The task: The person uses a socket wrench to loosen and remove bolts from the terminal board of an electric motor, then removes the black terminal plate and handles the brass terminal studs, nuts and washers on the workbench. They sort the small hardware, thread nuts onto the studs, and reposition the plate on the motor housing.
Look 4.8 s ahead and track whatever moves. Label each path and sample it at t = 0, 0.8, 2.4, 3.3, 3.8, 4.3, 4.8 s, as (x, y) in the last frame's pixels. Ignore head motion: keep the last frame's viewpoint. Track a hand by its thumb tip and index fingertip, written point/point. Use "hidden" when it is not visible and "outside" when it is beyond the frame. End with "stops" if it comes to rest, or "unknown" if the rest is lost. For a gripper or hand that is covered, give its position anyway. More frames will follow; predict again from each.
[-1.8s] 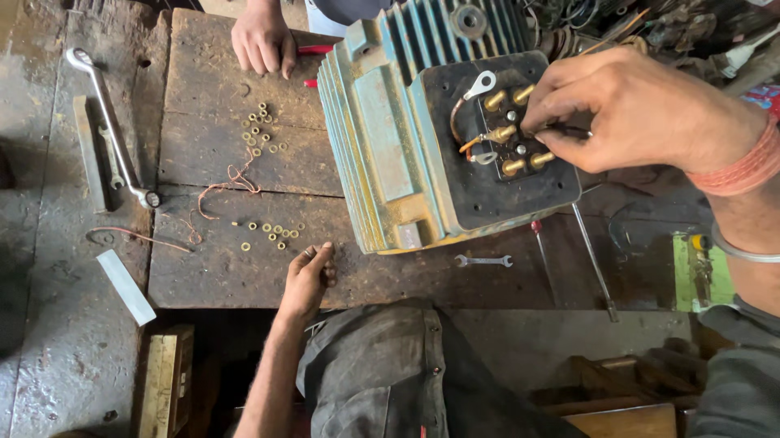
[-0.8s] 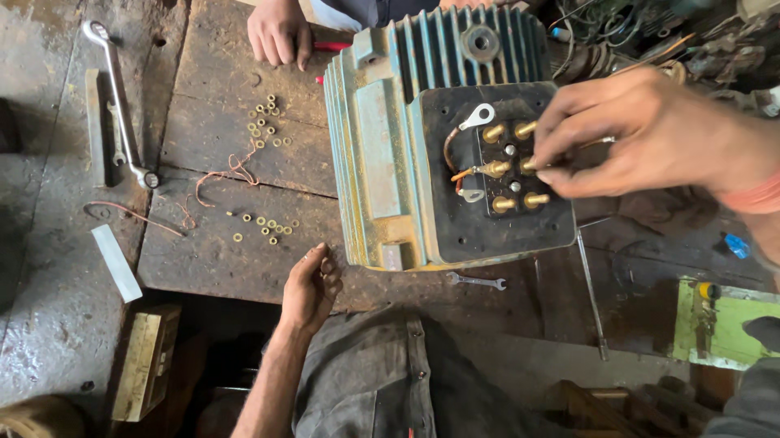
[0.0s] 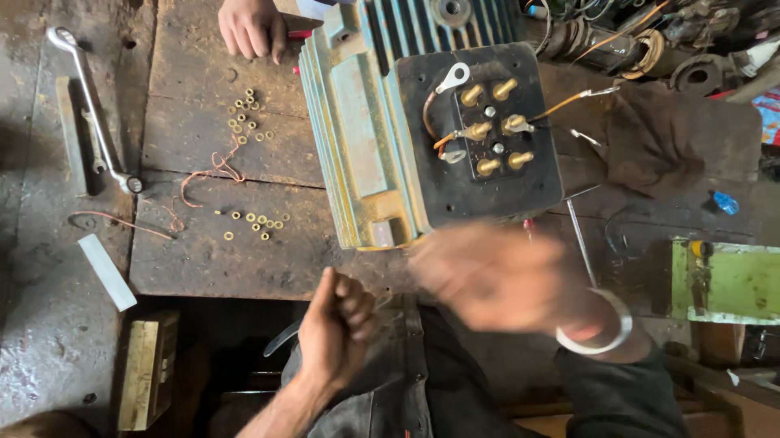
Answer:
T-handle socket wrench: (581, 248) (581, 248) (761, 46) (649, 18) (584, 35) (540, 47) (592, 34)
left hand: (327, 266)/(342, 291) (297, 208)/(286, 221) (467, 160)/(458, 129) (493, 133)/(492, 95) (443, 142)/(467, 116) (480, 136)/(484, 90) (528, 129)/(499, 53)
right hand: (431, 269)/(413, 258) (556, 121)/(575, 94) outside outside outside outside outside

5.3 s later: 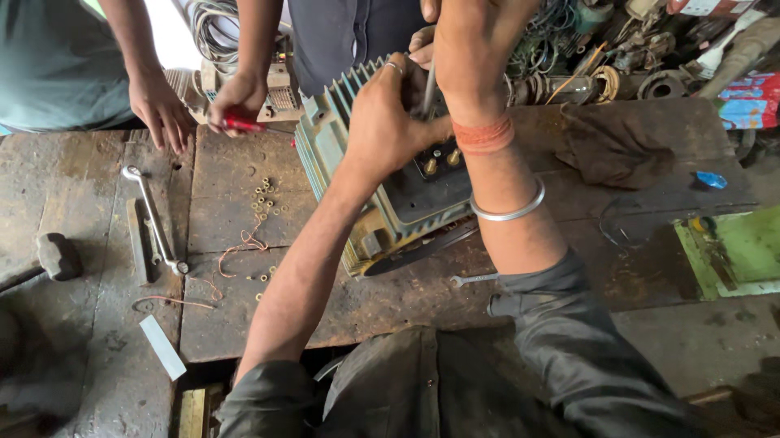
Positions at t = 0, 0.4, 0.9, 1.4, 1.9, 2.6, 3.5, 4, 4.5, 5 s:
T-handle socket wrench: (430, 88) (437, 87) (430, 91) (432, 88) (423, 85) (434, 86) (552, 70) (618, 245) (704, 240) (631, 205)
bunch of motor leads with ring terminals: hidden hidden (397, 132) hidden hidden hidden hidden hidden (358, 172) (384, 164)
left hand: (455, 108)/(415, 84) (456, 115)/(423, 86) (449, 130)/(429, 61) (448, 126)/(434, 72) (449, 130)/(414, 63) (426, 139)/(439, 82) (424, 150)/(427, 122) (391, 153)/(407, 141) (386, 157)/(387, 142) (403, 152)/(409, 133)
right hand: outside/(434, 9) outside outside outside outside outside outside (703, 229)/(662, 240) (771, 222)/(733, 228) (619, 193)/(625, 192)

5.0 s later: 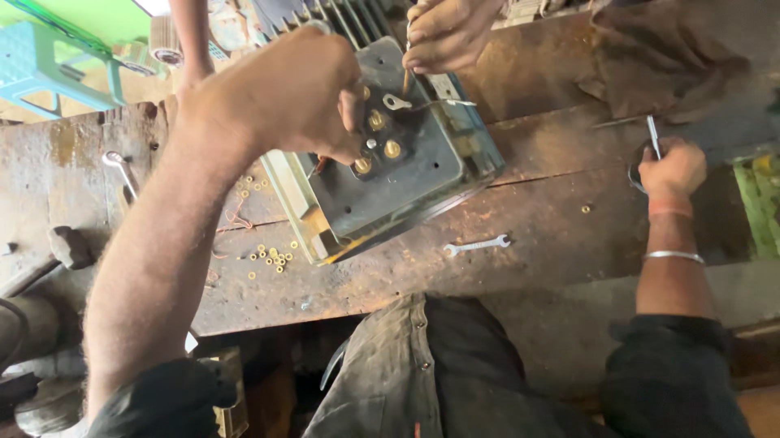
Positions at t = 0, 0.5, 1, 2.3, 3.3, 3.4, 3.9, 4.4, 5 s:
T-handle socket wrench: (657, 151) (661, 195) stops
bunch of motor leads with ring terminals: (323, 161) (315, 160) (310, 152) (324, 136) (289, 158) (289, 158) (298, 180) (287, 187) (286, 189)
left hand: (342, 145)/(349, 119) (323, 132)/(330, 126) (315, 99)/(314, 86) (331, 147)/(327, 128) (320, 198)/(275, 137) (341, 184)/(267, 83) (318, 174)/(290, 176) (307, 183)/(282, 189) (307, 183)/(283, 190)
right hand: (646, 133)/(655, 130) (583, 198)/(591, 192) (585, 200)/(587, 192) (399, 191)/(420, 164) (362, 185)/(405, 170) (373, 191)/(412, 186) (403, 242)/(412, 240) (411, 237)/(418, 236) (422, 224)/(429, 221)

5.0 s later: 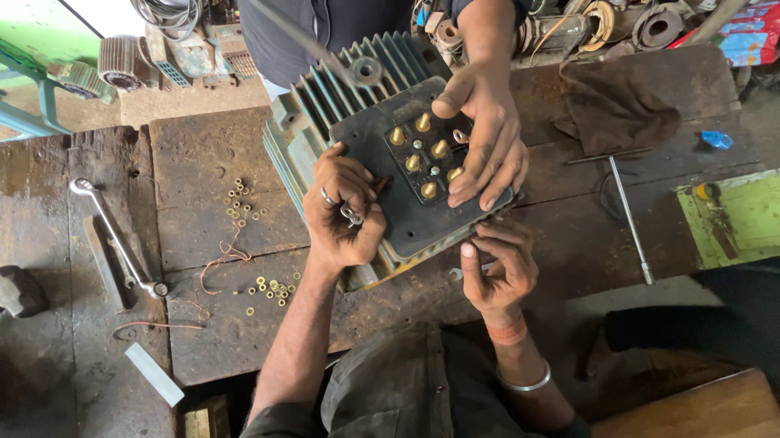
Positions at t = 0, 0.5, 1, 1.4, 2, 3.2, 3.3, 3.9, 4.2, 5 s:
black terminal block with brass studs: (427, 157) (427, 157) (427, 157) (427, 157) (427, 157) (427, 157) (427, 157) (427, 157) (314, 190) (176, 230)
bunch of motor leads with ring terminals: (353, 212) (355, 213) (358, 213) (357, 213) (357, 215) (359, 209) (360, 210) (374, 184) stops
left hand: (369, 206)/(352, 212) (370, 206)/(353, 213) (371, 204)/(355, 211) (373, 205)/(356, 212) (373, 206)/(356, 212) (404, 195)/(363, 204) (402, 195)/(364, 202) (392, 233)/(352, 213) (152, 112)/(162, 89) (186, 223)/(123, 205)
right hand: (468, 243)/(475, 240) (469, 241)/(477, 238) (470, 239)/(479, 237) (470, 239)/(478, 238) (483, 238)/(483, 242) (481, 237)/(482, 242) (480, 237)/(481, 243) (548, 183)/(618, 159) (496, 177)/(518, 149) (522, 169)/(518, 190)

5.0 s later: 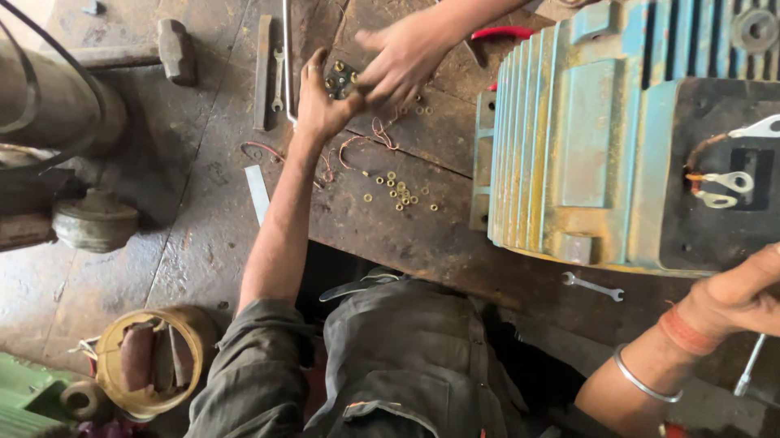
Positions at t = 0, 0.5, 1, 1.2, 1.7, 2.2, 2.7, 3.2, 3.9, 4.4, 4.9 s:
black terminal block with brass studs: (340, 83) (338, 79) (366, 197) (345, 192) (366, 227) (376, 214) (378, 225) (375, 223) (365, 224) (364, 227) (371, 221)
small brass washer: hidden hidden hidden (436, 209) (434, 208) (430, 203) (389, 209) (384, 207) hidden hidden hidden
small brass washer: hidden hidden hidden hidden hidden hidden hidden hidden (415, 207) (416, 211) (380, 232)
left hand: (360, 83)/(318, 30) (366, 92)/(339, 53) (396, 194)/(391, 186) (365, 178)/(363, 173) (366, 210)/(377, 195) (377, 220)/(378, 181) (372, 233)/(375, 185) (370, 230)/(378, 217) (364, 230)/(365, 205) (366, 232)/(369, 203) (372, 234)/(369, 183)
right hand: outside/(747, 257) (769, 253)/(778, 262) (658, 302)/(641, 303) (426, 244)/(441, 226) (429, 206)/(434, 197) (425, 199)/(432, 194) (394, 214)/(395, 209) (390, 207)/(390, 211) (417, 216)/(422, 203) (413, 207)/(422, 207) (387, 235)/(393, 237)

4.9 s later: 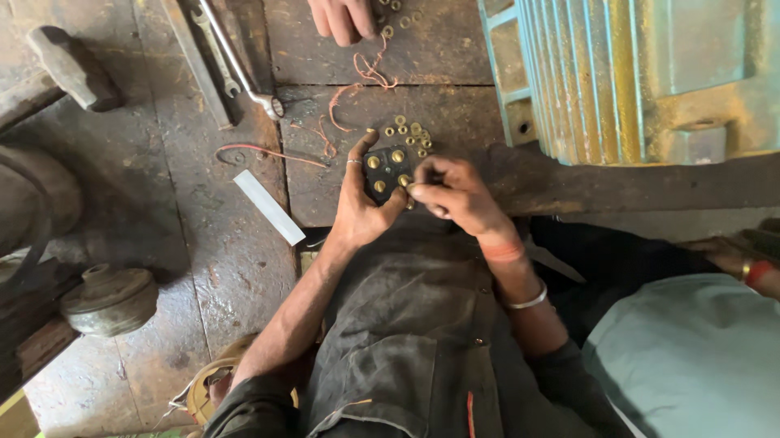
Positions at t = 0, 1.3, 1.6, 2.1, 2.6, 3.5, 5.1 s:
black terminal block with brass studs: (389, 173) (379, 168) (385, 168) (386, 171) (389, 173) (376, 171) (383, 158)
small brass nut: hidden (419, 126) (421, 124) (380, 177) (382, 178) hidden hidden
left hand: (401, 191)/(374, 134) (380, 196)/(353, 129) (384, 200)/(358, 130) (389, 202)/(374, 149) (397, 194)/(372, 144) (377, 211)/(358, 148) (386, 164)/(382, 145)
right hand: (418, 187)/(425, 186) (422, 126)/(424, 119) (424, 123)/(427, 110) (390, 185)/(391, 179) (389, 181)/(388, 170) (376, 198)/(374, 179) (406, 195)/(399, 174)

